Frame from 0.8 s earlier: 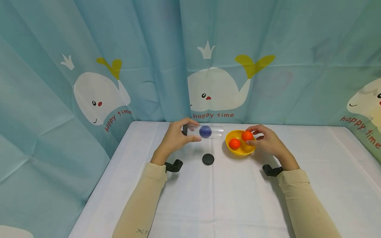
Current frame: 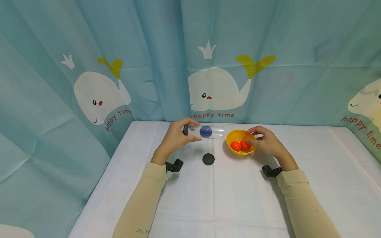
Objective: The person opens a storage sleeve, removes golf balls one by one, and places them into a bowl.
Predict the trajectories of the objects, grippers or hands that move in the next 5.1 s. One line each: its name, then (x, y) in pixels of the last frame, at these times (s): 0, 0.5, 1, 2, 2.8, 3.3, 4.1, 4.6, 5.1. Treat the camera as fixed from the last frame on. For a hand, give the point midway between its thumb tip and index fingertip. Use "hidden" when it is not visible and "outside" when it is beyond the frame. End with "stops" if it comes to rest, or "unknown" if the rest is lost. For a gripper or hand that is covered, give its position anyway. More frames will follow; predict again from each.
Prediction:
blue golf ball: (206, 132) (206, 132) (206, 132) (206, 132) (219, 134) (228, 134) (232, 132) (239, 129) (246, 128)
right hand: (247, 137) (248, 133) (241, 132) (226, 138) (225, 137) (226, 136) (231, 134) (237, 132) (246, 130)

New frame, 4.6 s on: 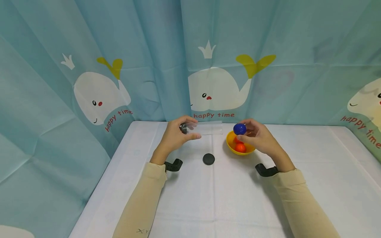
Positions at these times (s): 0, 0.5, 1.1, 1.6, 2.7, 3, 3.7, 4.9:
clear plastic storage tube: (202, 128) (202, 126) (202, 124) (202, 123) (196, 115) (190, 115) (189, 122) (191, 134)
blue golf ball: (239, 129) (247, 128) (250, 129) (253, 133) (250, 140) (247, 144) stops
left hand: (199, 129) (199, 128) (199, 127) (198, 127) (194, 117) (191, 117) (191, 123) (194, 134)
right hand: (238, 131) (246, 130) (250, 131) (252, 135) (249, 140) (249, 140) (251, 137) (253, 134)

